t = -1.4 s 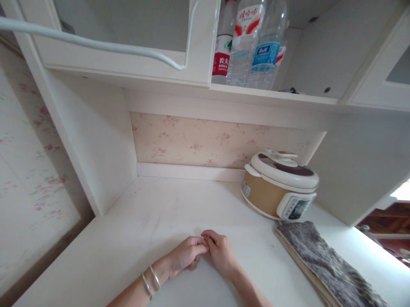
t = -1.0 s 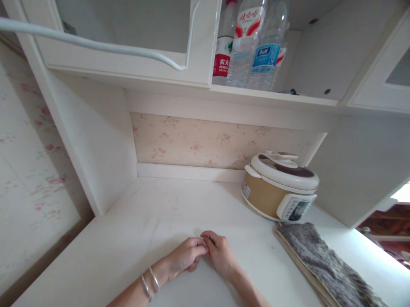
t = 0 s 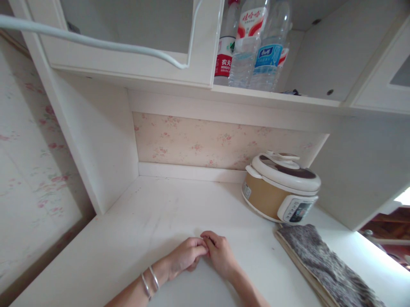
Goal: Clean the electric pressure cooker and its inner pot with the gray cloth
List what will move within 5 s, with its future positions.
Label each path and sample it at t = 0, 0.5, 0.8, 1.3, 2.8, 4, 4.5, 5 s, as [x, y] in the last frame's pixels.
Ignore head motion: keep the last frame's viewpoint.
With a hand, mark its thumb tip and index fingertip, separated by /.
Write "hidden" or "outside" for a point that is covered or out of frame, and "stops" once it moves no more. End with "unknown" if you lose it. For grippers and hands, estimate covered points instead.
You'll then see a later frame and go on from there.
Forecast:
gold and white pressure cooker body: [277, 200] [277, 200] [277, 200] [277, 200] [277, 200] [277, 200] [279, 200] [267, 202]
white and brown cooker lid: [286, 171] [286, 171] [286, 171] [286, 171] [286, 171] [286, 171] [287, 171] [274, 171]
left hand: [209, 251]/[208, 253] [209, 251]/[207, 253] [208, 251]/[208, 253] [207, 252]/[208, 254] [207, 252]/[207, 253] [252, 191]/[250, 188] [256, 175]/[254, 178] [237, 176]/[235, 179]
right hand: [205, 236]/[199, 239] [205, 236]/[199, 240] [205, 236]/[199, 240] [206, 237]/[199, 240] [206, 237]/[199, 241] [204, 248]/[196, 250] [206, 252]/[200, 256] [208, 252]/[200, 254]

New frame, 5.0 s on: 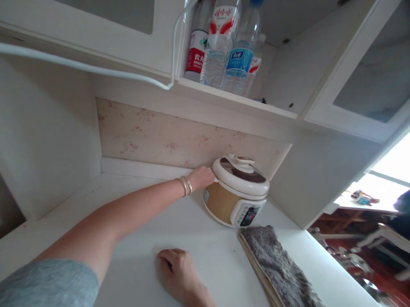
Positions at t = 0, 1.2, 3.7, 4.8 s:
gold and white pressure cooker body: [233, 206] [116, 205] [112, 196] [112, 196]
white and brown cooker lid: [241, 175] [116, 160] [117, 154] [117, 154]
left hand: [207, 178]/[205, 181] [61, 164]/[64, 152] [147, 297]/outside [164, 238]/[155, 249]
right hand: [164, 260]/[155, 263] [167, 251]/[159, 256] [113, 229]/[114, 234] [180, 237]/[175, 242]

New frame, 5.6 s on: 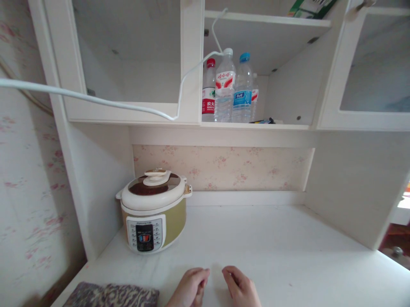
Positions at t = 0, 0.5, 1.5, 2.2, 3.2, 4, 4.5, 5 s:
right hand: [224, 270]/[221, 277] [223, 270]/[221, 278] [223, 270]/[220, 278] [222, 272]/[219, 279] [222, 274]/[218, 282] [221, 277]/[217, 284] [202, 248]/[200, 254] [189, 183]/[187, 190]

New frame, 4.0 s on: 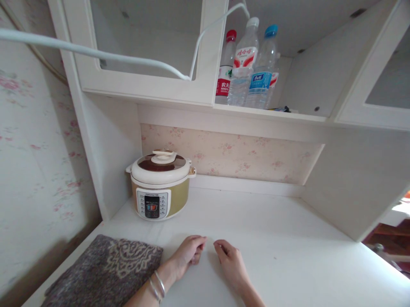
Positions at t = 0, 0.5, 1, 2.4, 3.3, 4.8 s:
gold and white pressure cooker body: [160, 200] [160, 200] [160, 200] [211, 213] [216, 204] hidden
white and brown cooker lid: [161, 166] [161, 166] [161, 166] [216, 177] hidden [234, 159]
left hand: [207, 239]/[202, 247] [206, 237]/[201, 246] [203, 233]/[199, 242] [193, 220]/[189, 210] [204, 216]/[199, 204] unknown
right hand: [216, 244]/[212, 249] [202, 220]/[200, 225] [194, 165]/[191, 171] [246, 178]/[245, 180] unknown

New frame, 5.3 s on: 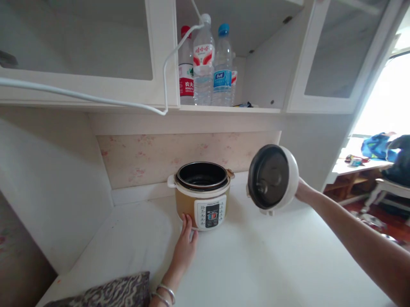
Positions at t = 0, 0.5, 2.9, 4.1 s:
white and brown cooker lid: [249, 184] [291, 212] [290, 221] [290, 221]
gold inner pot with black lining: [202, 177] [202, 177] [204, 160] [136, 229]
gray patterned cloth: [106, 293] [106, 293] [106, 293] outside
left hand: [196, 231]/[188, 216] [204, 241]/[195, 217] [182, 154]/[177, 156] [87, 236]/[71, 244]

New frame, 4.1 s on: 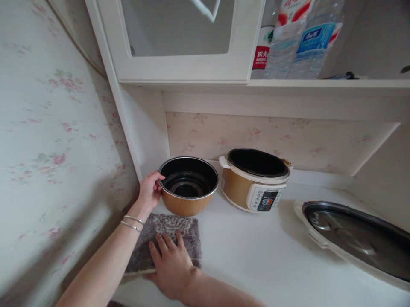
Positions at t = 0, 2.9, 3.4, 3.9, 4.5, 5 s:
gold inner pot with black lining: [188, 185] [195, 203] [197, 204] [195, 200] [194, 205] [196, 200]
gray patterned cloth: [165, 241] hidden [187, 194] [213, 176] [201, 177] [242, 236]
left hand: [164, 176]/[157, 178] [175, 192]/[171, 196] [175, 193]/[171, 195] [175, 193]/[170, 198] [175, 196]/[172, 196] [176, 196]/[172, 197]

